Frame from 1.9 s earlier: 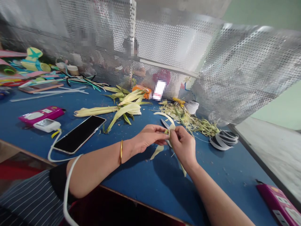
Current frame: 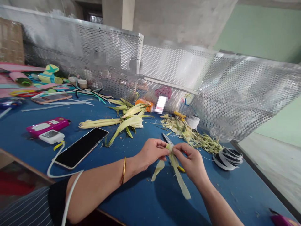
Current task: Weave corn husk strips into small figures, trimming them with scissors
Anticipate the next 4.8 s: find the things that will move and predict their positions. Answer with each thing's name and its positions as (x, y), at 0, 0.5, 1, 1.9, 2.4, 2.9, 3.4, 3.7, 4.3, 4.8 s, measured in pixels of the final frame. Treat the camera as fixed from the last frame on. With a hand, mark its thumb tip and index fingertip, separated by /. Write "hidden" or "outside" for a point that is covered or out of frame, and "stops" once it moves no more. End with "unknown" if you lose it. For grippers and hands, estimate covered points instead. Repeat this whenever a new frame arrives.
woven corn husk strips: (170, 150) (170, 153) (176, 166) (174, 155) (170, 153) (166, 143) (167, 142) (166, 142) (169, 142) (172, 144)
left hand: (172, 151)/(171, 150) (172, 158)/(172, 146) (177, 173)/(176, 172) (178, 160)/(174, 165) (175, 154)/(170, 157) (170, 146)/(167, 147) (172, 145)/(168, 145) (171, 145)/(168, 144) (173, 147)/(173, 142) (175, 143)/(172, 146)
right hand: (173, 148)/(173, 154) (173, 149)/(170, 151) (177, 142)/(179, 153) (184, 138)/(182, 137) (173, 149)/(174, 155) (163, 160)/(158, 157) (163, 162)/(163, 168) (162, 168)/(160, 173) (176, 145)/(175, 148) (174, 149)/(174, 152)

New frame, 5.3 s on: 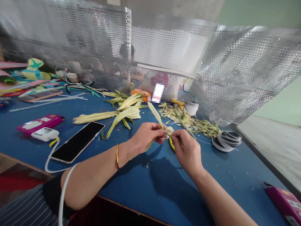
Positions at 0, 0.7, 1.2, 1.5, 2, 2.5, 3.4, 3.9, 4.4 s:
woven corn husk strips: (168, 131) (167, 131) (168, 131) (168, 131) (167, 131) (167, 133) (167, 135) (163, 129) (161, 128)
left hand: (171, 132)/(168, 132) (163, 124)/(166, 131) (167, 128)/(166, 132) (167, 126)/(167, 132) (167, 130)/(165, 135) (167, 131)/(164, 136) (169, 137)/(165, 141) (165, 130)/(164, 133) (162, 127)/(162, 130)
right hand: (174, 135)/(173, 140) (174, 134)/(173, 138) (171, 135)/(171, 138) (171, 135)/(171, 138) (172, 135)/(170, 138) (174, 134)/(172, 138) (174, 134)/(172, 139) (159, 150)/(154, 152) (162, 143)/(156, 144)

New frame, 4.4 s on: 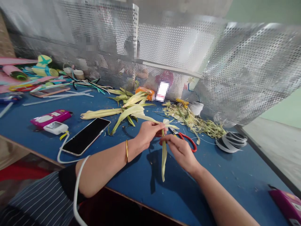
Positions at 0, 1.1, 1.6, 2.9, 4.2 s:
woven corn husk strips: (166, 126) (174, 127) (170, 129) (162, 128) (172, 133)
left hand: (167, 125)/(166, 128) (173, 128)/(176, 127) (175, 134)/(177, 130) (165, 125)/(167, 127) (175, 132)/(174, 136)
right hand: (167, 141)/(161, 142) (174, 132)/(175, 135) (176, 133)/(172, 134) (166, 146)/(161, 146) (172, 131)/(175, 138)

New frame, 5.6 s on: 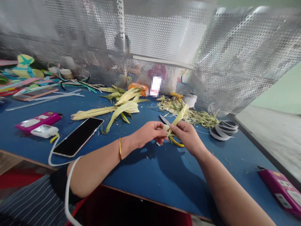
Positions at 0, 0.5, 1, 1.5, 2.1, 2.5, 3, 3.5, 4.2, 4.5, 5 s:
woven corn husk strips: (167, 129) (168, 129) (164, 125) (163, 125) (165, 126) (161, 124) (164, 128) stops
left hand: (171, 133)/(167, 134) (171, 136)/(167, 134) (162, 124)/(160, 125) (163, 123)/(162, 124) (165, 128)/(166, 129) (162, 123)/(161, 125) (163, 128)/(160, 126) (163, 127)/(161, 127) (164, 131)/(162, 129) (165, 131)/(162, 129) (165, 133)/(163, 131)
right hand: (169, 124)/(174, 131) (168, 126)/(174, 134) (170, 126)/(171, 127) (168, 124)/(169, 128) (169, 125)/(170, 128) (172, 130)/(164, 127) (183, 116)/(177, 121) (170, 129)/(174, 139) (167, 130)/(173, 140) (168, 128)/(171, 130) (169, 128)/(169, 124)

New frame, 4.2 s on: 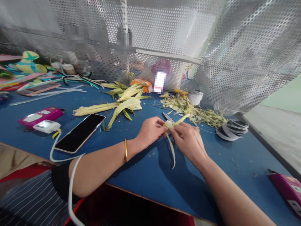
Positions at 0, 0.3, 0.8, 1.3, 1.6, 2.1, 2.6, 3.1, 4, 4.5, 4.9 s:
woven corn husk strips: (169, 126) (169, 125) (169, 125) (173, 135) (174, 135) (176, 142) (178, 141) (177, 139) (164, 119) stops
left hand: (168, 129)/(166, 127) (169, 129)/(165, 127) (169, 131)/(167, 130) (172, 140)/(173, 138) (174, 141)/(176, 138) (176, 147)/(179, 151) (181, 148)/(178, 151) (183, 145)/(178, 149) (169, 122)/(168, 125) (173, 122)/(169, 126) (173, 123)/(170, 127)
right hand: (171, 128)/(176, 139) (172, 126)/(175, 129) (174, 126)/(173, 122) (172, 127)/(174, 132) (173, 125)/(175, 131) (191, 113)/(191, 122) (191, 112)/(191, 119) (192, 114)/(189, 114) (174, 128)/(177, 136) (166, 134)/(159, 131) (167, 137)/(163, 140)

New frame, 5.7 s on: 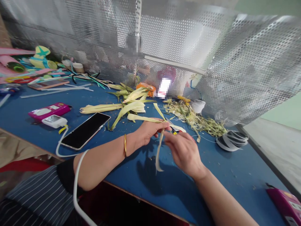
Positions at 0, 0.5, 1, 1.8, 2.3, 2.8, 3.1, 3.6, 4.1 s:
woven corn husk strips: (166, 125) (171, 130) (175, 137) (176, 136) (170, 129) (174, 133) (176, 141) (175, 142) (171, 124)
left hand: (173, 123)/(169, 128) (174, 125)/(173, 131) (182, 139)/(178, 147) (181, 134)/(176, 144) (174, 125)/(170, 130) (180, 135)/(171, 140) (185, 146)/(177, 156) (189, 153)/(177, 159) (177, 128)/(179, 128)
right hand: (170, 142)/(163, 137) (177, 128)/(174, 135) (177, 130)/(181, 138) (182, 125)/(182, 132) (172, 134)/(175, 143) (181, 128)/(178, 131) (172, 135)/(175, 139) (172, 133)/(174, 138) (168, 135)/(170, 140)

